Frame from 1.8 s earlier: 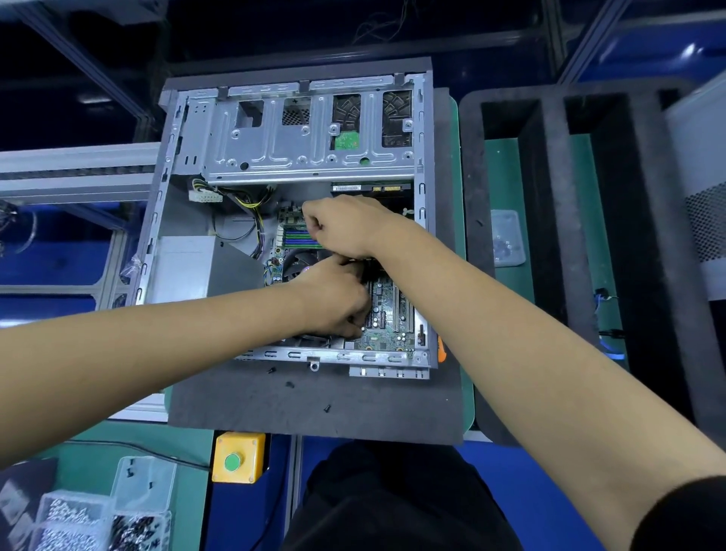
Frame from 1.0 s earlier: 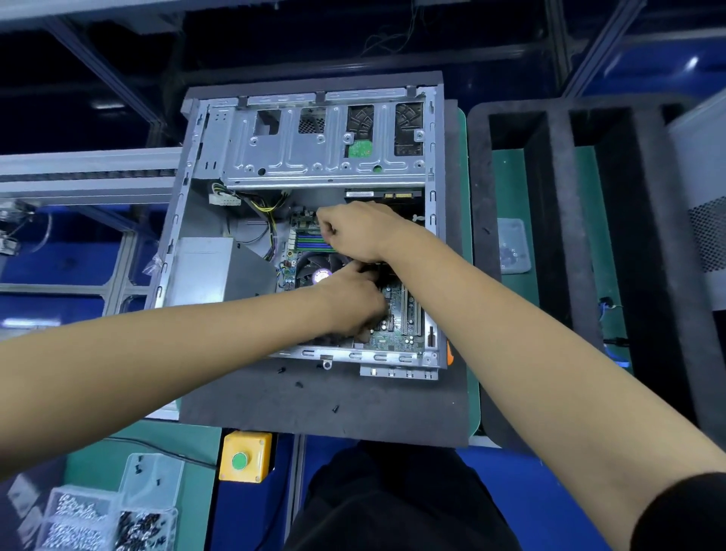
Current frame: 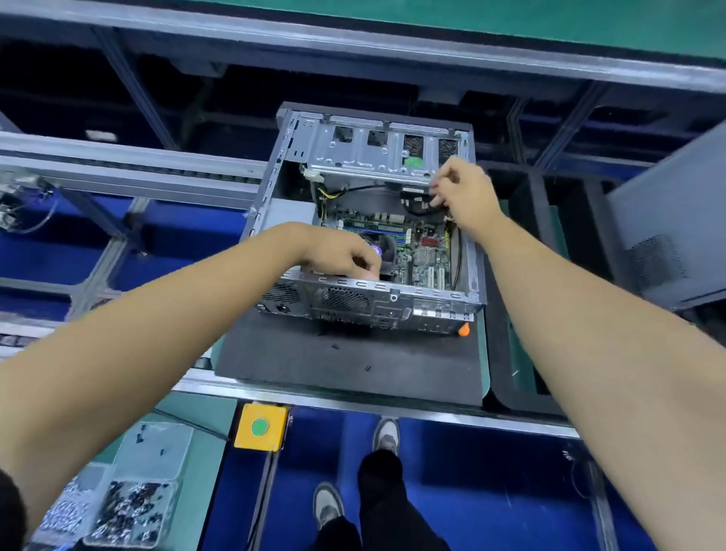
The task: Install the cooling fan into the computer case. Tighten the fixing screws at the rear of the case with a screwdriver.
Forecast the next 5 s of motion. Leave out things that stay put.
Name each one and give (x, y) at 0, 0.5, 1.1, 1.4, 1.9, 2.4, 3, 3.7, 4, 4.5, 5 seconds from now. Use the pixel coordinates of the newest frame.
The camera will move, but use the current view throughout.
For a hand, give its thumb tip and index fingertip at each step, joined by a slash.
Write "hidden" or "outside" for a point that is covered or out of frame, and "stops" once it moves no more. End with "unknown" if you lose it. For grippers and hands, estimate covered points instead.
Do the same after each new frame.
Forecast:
orange and black screwdriver: (464, 328) (464, 328) (464, 328) (464, 328) (464, 328) (464, 328) (461, 327) (497, 337) (452, 374) (421, 373) (420, 369)
left hand: (374, 281)/(366, 287) (378, 275)/(360, 286) (358, 270)/(345, 275) (358, 270)/(344, 274) (378, 273)/(349, 280) (392, 265)/(393, 284) (379, 251)/(361, 275) (384, 256)/(356, 271) (372, 256)/(350, 274) (375, 253)/(364, 254) (373, 369)/(360, 353)
right hand: (443, 185)/(436, 190) (447, 210)/(430, 212) (444, 206)/(424, 210) (449, 207)/(430, 211) (472, 194)/(462, 192) (644, 305)/(630, 307) (463, 302)/(462, 282) (497, 348)/(488, 349) (443, 380)/(444, 393) (415, 385)/(420, 397) (424, 375)/(427, 383)

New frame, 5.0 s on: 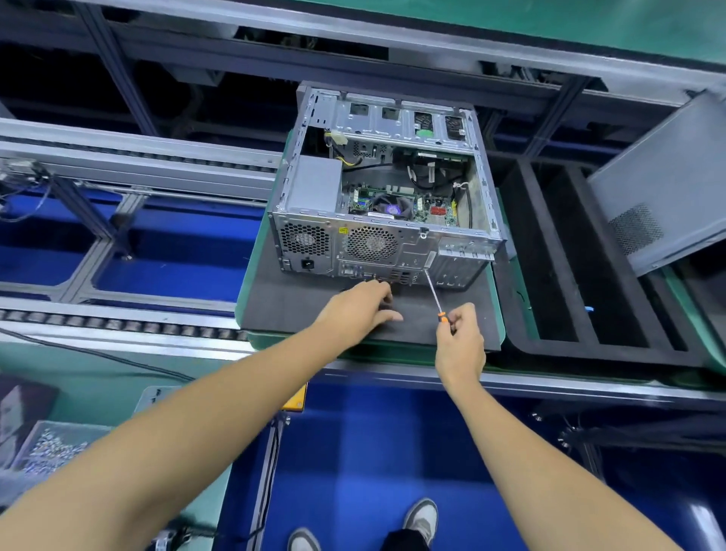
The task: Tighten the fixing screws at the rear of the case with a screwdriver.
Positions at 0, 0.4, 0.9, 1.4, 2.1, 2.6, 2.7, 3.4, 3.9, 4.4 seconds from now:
orange and black screwdriver: (442, 316) (433, 321) (405, 316) (398, 318) (404, 309) (403, 313) (402, 312) (403, 302) (410, 303) (419, 297)
small black screw: (386, 305) (381, 293) (375, 278) (370, 277) (379, 261) (381, 266) (381, 265) (383, 255) (393, 254) (404, 246)
left hand: (399, 315)/(384, 303) (393, 309)/(389, 313) (366, 273)/(373, 276) (365, 273)/(377, 278) (351, 153)/(355, 163) (376, 216)/(365, 229) (373, 218)/(370, 231) (367, 213)/(354, 218) (373, 209)/(358, 216) (377, 213)/(373, 226)
right hand: (446, 321)/(451, 326) (437, 325)/(443, 331) (409, 318)/(416, 322) (402, 324)/(407, 329) (408, 317)/(413, 322) (407, 320)/(412, 325) (407, 320)/(412, 325) (404, 306)/(410, 314) (413, 311)/(417, 314) (423, 309)/(423, 308)

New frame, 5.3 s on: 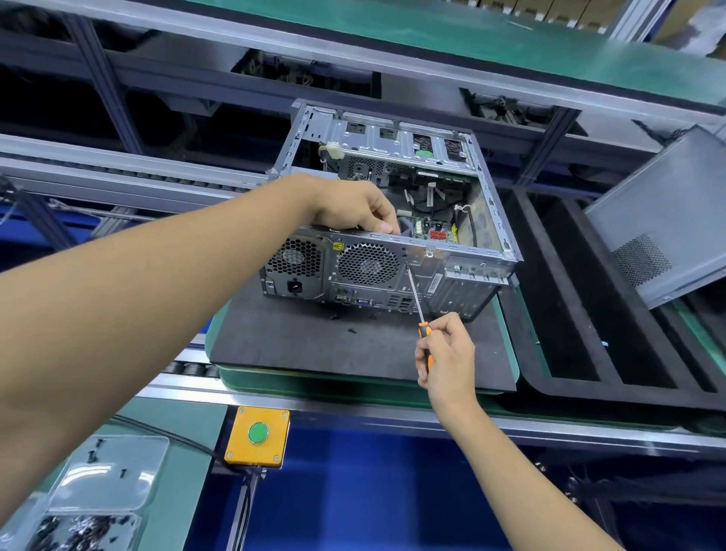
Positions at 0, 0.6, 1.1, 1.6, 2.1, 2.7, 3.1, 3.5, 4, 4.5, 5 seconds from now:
small black screw: (407, 266) (409, 267) (410, 266) (407, 266) (407, 266) (405, 261) (404, 258) (407, 256) (405, 255) stops
left hand: (386, 232)/(388, 243) (387, 231)/(379, 236) (386, 231)/(383, 239) (386, 230)/(383, 239) (390, 231)/(387, 239) (390, 230)/(383, 239) (392, 231)/(386, 240) (392, 229)/(385, 239) (404, 253)/(393, 237) stops
right hand: (428, 340)/(428, 339) (429, 341)/(431, 340) (428, 339)/(431, 338) (424, 342)/(427, 340) (425, 339)/(427, 339) (424, 337)/(423, 333) (422, 334)/(421, 331) (421, 334)/(423, 331) (419, 330)/(422, 330) (426, 332)/(425, 330) (419, 328)/(420, 331)

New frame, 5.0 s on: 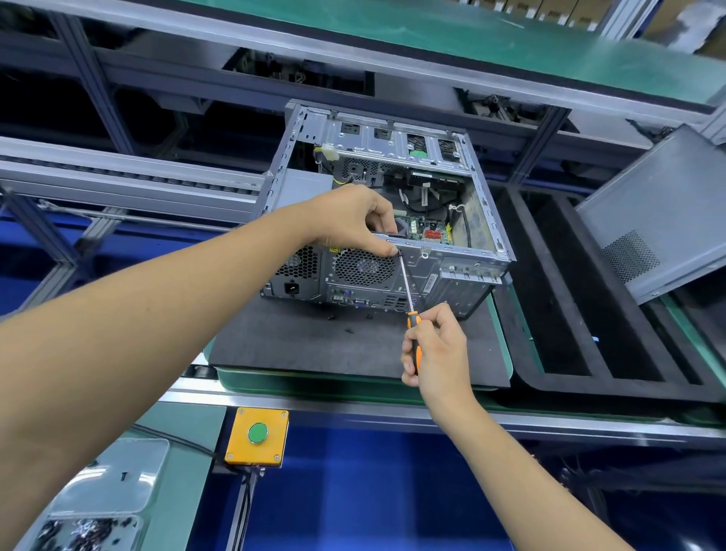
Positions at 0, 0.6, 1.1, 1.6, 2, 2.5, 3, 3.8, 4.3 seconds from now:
left hand: (396, 253)/(389, 240) (396, 252)/(389, 239) (397, 252)/(389, 240) (391, 246)/(389, 240) (390, 232)/(383, 243) stops
right hand: (415, 329)/(416, 331) (404, 337)/(409, 336) (409, 335)/(413, 334) (402, 327)/(401, 330) (400, 325)/(406, 328) (400, 332)/(405, 334) stops

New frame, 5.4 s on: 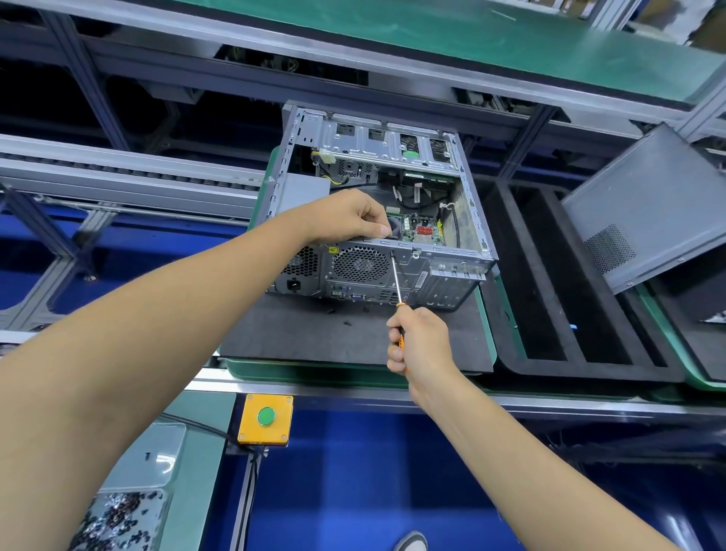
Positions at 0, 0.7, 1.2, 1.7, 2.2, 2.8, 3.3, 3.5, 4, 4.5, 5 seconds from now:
left hand: (388, 231)/(379, 241) (388, 232)/(379, 242) (384, 232)/(377, 241) (383, 233)/(374, 242) (382, 234)/(372, 243) (378, 233)/(368, 242) (385, 236)/(372, 242) (385, 237)/(371, 242) (388, 232)/(374, 241) (390, 231)/(379, 240) (394, 248)/(387, 241)

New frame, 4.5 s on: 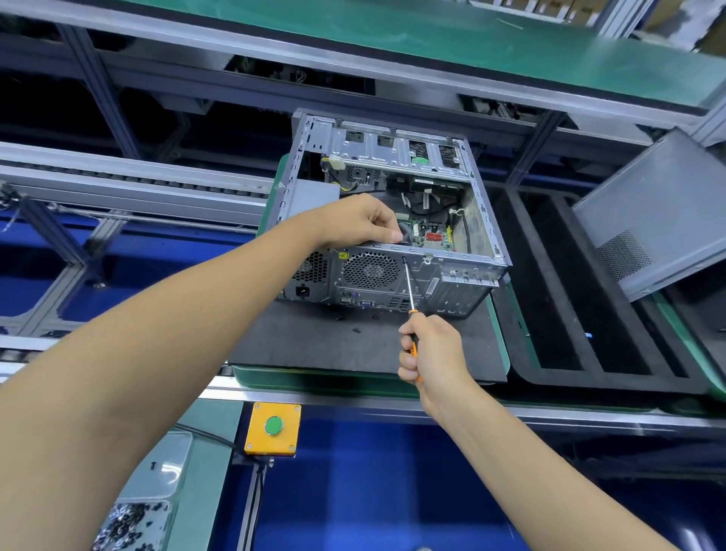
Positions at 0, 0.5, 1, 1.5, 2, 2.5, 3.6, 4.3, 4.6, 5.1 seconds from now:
left hand: (401, 236)/(390, 245) (406, 253)/(398, 246) (398, 259)/(396, 246) (397, 260)/(398, 246) (399, 257)/(399, 243) (402, 255)/(397, 243) (399, 257)/(397, 243) (394, 256)/(400, 242) (395, 254)/(402, 242) (398, 243)/(403, 243)
right hand: (405, 332)/(413, 335) (404, 332)/(413, 336) (401, 332)/(408, 335) (401, 332)/(411, 334) (403, 334)/(413, 333) (407, 331)/(418, 331) (406, 322)/(404, 321) (400, 324)/(412, 324) (407, 321)/(402, 326) (410, 321)/(396, 323)

